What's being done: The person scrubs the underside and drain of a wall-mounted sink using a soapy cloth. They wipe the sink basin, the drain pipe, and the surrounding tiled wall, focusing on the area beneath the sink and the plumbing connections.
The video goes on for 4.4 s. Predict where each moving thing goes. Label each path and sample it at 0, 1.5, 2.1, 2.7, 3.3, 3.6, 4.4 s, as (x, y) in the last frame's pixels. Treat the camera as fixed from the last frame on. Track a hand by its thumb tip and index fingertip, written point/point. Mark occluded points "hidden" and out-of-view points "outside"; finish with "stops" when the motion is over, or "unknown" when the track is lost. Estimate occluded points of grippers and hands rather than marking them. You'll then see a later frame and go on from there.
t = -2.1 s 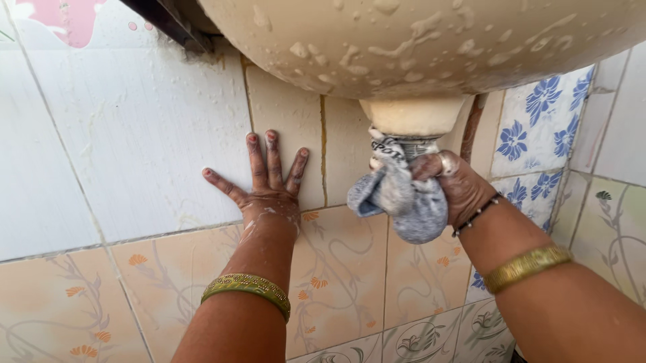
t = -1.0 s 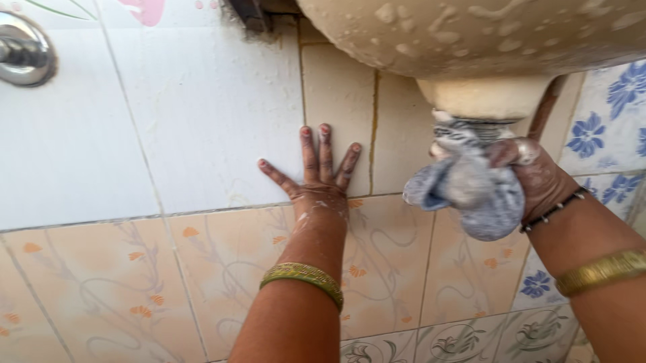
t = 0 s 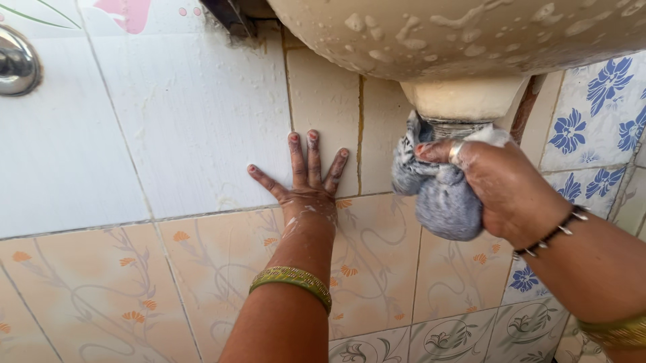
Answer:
blue-grey soapy sock cloth: (440, 188) (467, 184) (466, 183) (471, 202) (619, 256) (640, 267) (536, 137)
left hand: (302, 235)/(345, 149) (306, 235)/(351, 150) (304, 239)/(347, 154) (314, 238)/(354, 161) outside/(609, 222) outside (472, 161)/(485, 141)
right hand: (437, 158)/(435, 162) (472, 151)/(440, 140) (472, 151)/(438, 135) (478, 146)/(444, 152) outside/(614, 242) outside/(605, 234) (545, 80)/(549, 68)

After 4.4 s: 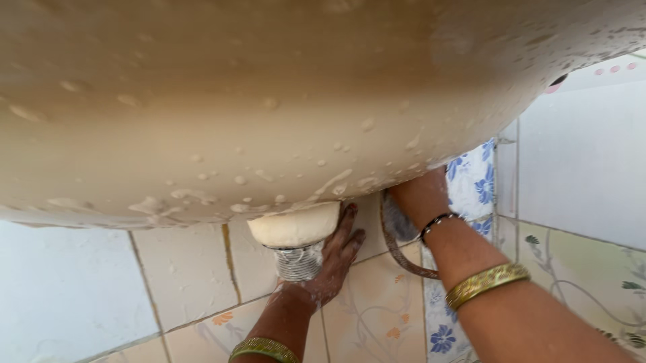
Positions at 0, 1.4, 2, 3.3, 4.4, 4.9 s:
blue-grey soapy sock cloth: (400, 220) (421, 279) (394, 261) (437, 243) (517, 345) (500, 341)
left hand: (347, 256)/(357, 232) (322, 271)/(328, 230) (324, 271)/(329, 232) (338, 286)/(348, 249) (521, 323)/(504, 305) (417, 178)/(402, 175)
right hand: (391, 171)/(392, 160) (411, 265)/(422, 259) (397, 181)/(395, 173) (411, 264)/(418, 256) (508, 339)/(484, 338) (531, 310)/(509, 305)

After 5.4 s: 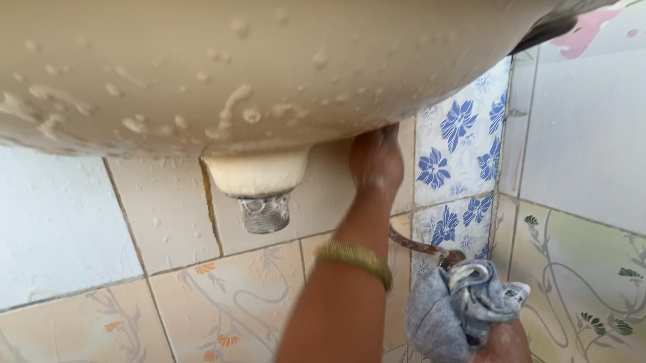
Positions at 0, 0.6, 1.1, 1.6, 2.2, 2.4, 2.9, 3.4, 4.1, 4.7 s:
blue-grey soapy sock cloth: (460, 306) (481, 291) (476, 291) (482, 290) (489, 298) (493, 299) (512, 304) (568, 305) (575, 302) (585, 306)
left hand: (396, 124)/(381, 118) (383, 189)/(375, 185) (384, 199)/(394, 201) (373, 186)/(383, 195) (377, 134)/(381, 146) (382, 137)/(380, 135) (406, 220)/(401, 220) (410, 228)/(413, 224) (425, 235)/(431, 233) (422, 238)/(432, 234)
right hand: (498, 276)/(473, 268) (518, 274)/(485, 264) (520, 279)/(484, 266) (532, 279)/(493, 264) (543, 281)/(504, 266) (544, 280)/(506, 266) (564, 276)/(526, 267) (629, 299)/(590, 275) (629, 300)/(607, 277) (642, 292)/(620, 273)

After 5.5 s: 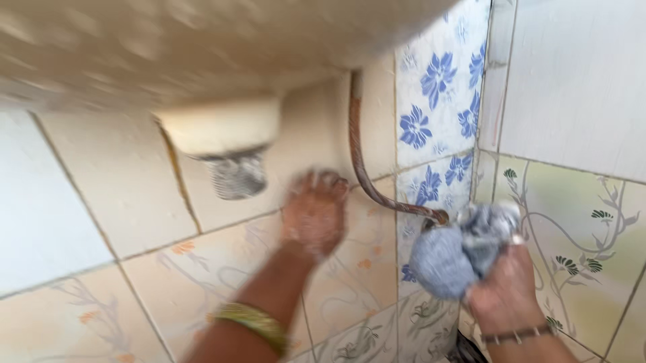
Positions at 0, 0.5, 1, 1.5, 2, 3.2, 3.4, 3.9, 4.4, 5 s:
blue-grey soapy sock cloth: (464, 250) (368, 143) (373, 173) (392, 204) (370, 119) (380, 206) (371, 123) (403, 219) (365, 210) (458, 255)
left hand: (333, 198)/(338, 177) (259, 180)/(265, 148) (266, 179)/(276, 145) (275, 174)/(288, 137) (276, 175)/(288, 140) (291, 190)/(303, 147) (297, 193)/(310, 150) (301, 191)/(319, 154) (307, 197)/(327, 159) (348, 264)/(368, 219)
right hand: (504, 204)/(490, 206) (344, 87)/(357, 77) (378, 161)/(380, 132) (362, 198)/(382, 179) (358, 60)/(368, 40) (359, 178)/(374, 165) (375, 72)/(389, 63) (388, 193)/(386, 176) (370, 175)/(366, 139) (463, 232)/(458, 218)

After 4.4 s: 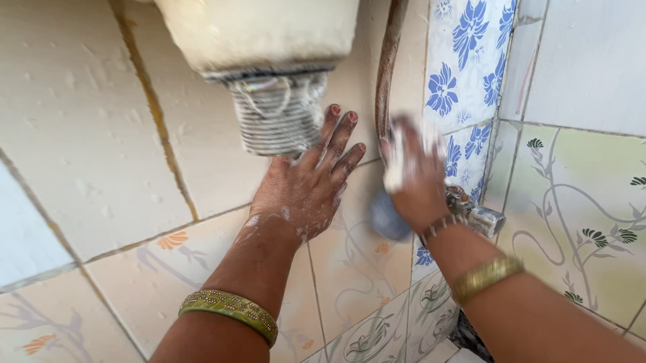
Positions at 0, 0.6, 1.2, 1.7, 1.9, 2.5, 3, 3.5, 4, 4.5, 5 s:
blue-grey soapy sock cloth: (394, 202) (489, 246) (496, 314) (460, 289) (455, 282) (467, 288) (455, 272) (462, 275) (439, 251) (430, 249) (436, 247)
left hand: (340, 188)/(361, 142) (384, 263)/(401, 212) (458, 325)/(444, 316) (448, 278)/(443, 269) (435, 275)/(433, 270) (441, 290)/(432, 280) (420, 274)/(412, 262) (420, 275)/(424, 264) (404, 231)/(415, 215) (392, 238)/(409, 220) (397, 233)/(407, 218)
right hand: (397, 162)/(395, 120) (495, 222)/(485, 206) (576, 248)/(575, 246) (474, 226)/(485, 200) (480, 235)/(482, 226) (486, 228)/(488, 227) (487, 233)/(495, 225) (492, 239)/(497, 225) (489, 228)/(497, 220) (482, 226)/(493, 223) (479, 229)/(491, 230)

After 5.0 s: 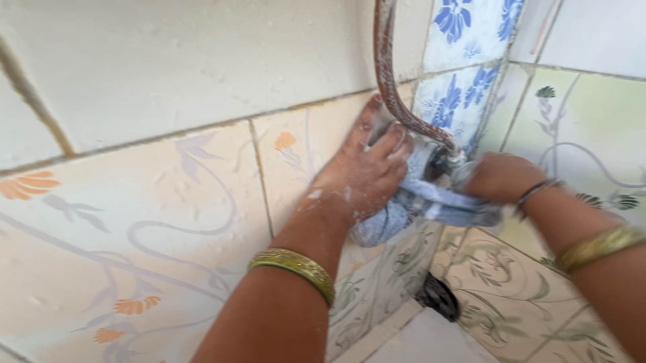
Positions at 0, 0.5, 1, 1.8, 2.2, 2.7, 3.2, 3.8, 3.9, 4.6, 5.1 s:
blue-grey soapy sock cloth: (424, 205) (433, 204) (445, 205) (416, 209) (442, 210) (439, 212) (438, 218) (431, 222) (440, 224) (437, 227) (424, 224)
left hand: (386, 185)/(398, 167) (385, 185)/(400, 166) (393, 188)/(408, 166) (396, 193)/(398, 175) (396, 198)/(403, 179) (394, 201)/(395, 184) (394, 202)/(398, 185) (392, 205)/(396, 190) (395, 205)/(397, 189) stops
right hand: (469, 187)/(481, 189) (461, 185)/(472, 195) (472, 182)/(463, 186) (471, 185)/(478, 179) (461, 185)/(463, 194) (465, 184)/(463, 191) (466, 186)/(471, 191) (463, 190)/(470, 193) (463, 182)/(458, 192) (463, 185)/(465, 185) (465, 196)/(471, 169)

